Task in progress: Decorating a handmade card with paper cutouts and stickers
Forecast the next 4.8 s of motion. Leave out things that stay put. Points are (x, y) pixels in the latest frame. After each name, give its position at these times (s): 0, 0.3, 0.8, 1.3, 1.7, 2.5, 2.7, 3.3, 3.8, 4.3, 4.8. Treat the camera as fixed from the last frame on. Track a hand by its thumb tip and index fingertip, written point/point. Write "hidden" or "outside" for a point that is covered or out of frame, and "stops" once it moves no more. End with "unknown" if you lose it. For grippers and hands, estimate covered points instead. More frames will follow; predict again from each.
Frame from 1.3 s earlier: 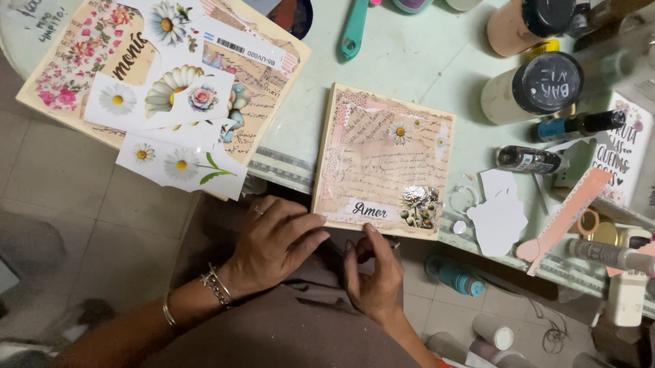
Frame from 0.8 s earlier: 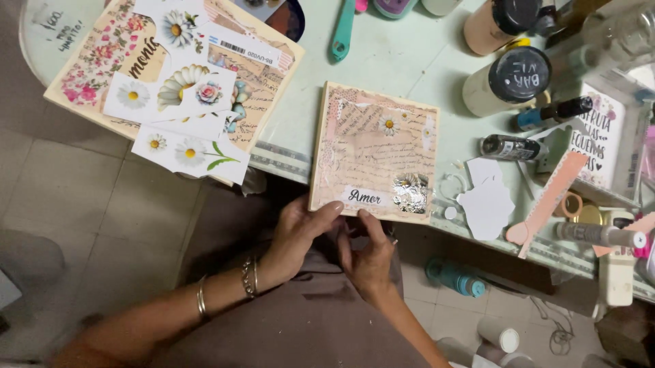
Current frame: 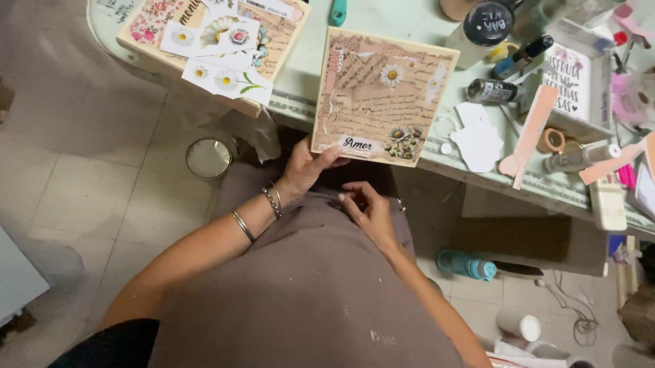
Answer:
square decorated wooden panel with "Amor" label: (381, 98) (381, 97) (384, 100) (383, 101) (381, 100) (378, 101) (375, 101) (365, 105) (368, 101) stops
left hand: (346, 151)/(344, 140) (341, 149)/(340, 134) (340, 150)/(338, 130) (341, 151)/(339, 131) (341, 150)/(339, 130) (340, 155)/(340, 139) (339, 154)/(339, 137) (341, 152)/(339, 138) (339, 150)/(337, 137) (329, 131)/(335, 131) (328, 133)/(334, 137)
right hand: (340, 196)/(345, 188) (339, 205)/(341, 197) (361, 179)/(373, 175) (354, 162)/(366, 157) (355, 162)/(365, 158) (352, 167)/(362, 158) (354, 166)/(363, 159) (358, 159)/(365, 151) (380, 150)/(370, 148) (435, 117)/(433, 110) (395, 147)/(401, 131)

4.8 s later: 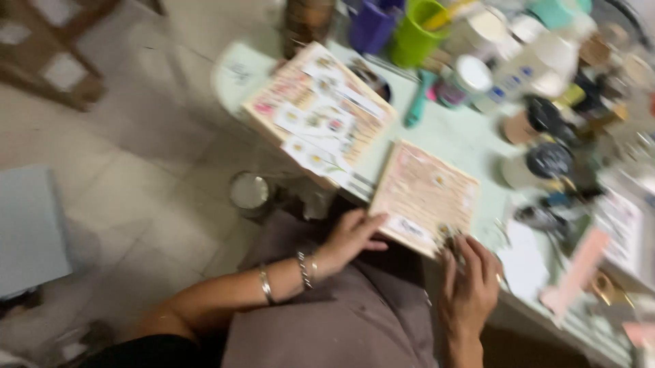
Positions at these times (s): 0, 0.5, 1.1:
right hand: (449, 253)/(458, 240) (395, 256)/(415, 232) (405, 256)/(433, 235)

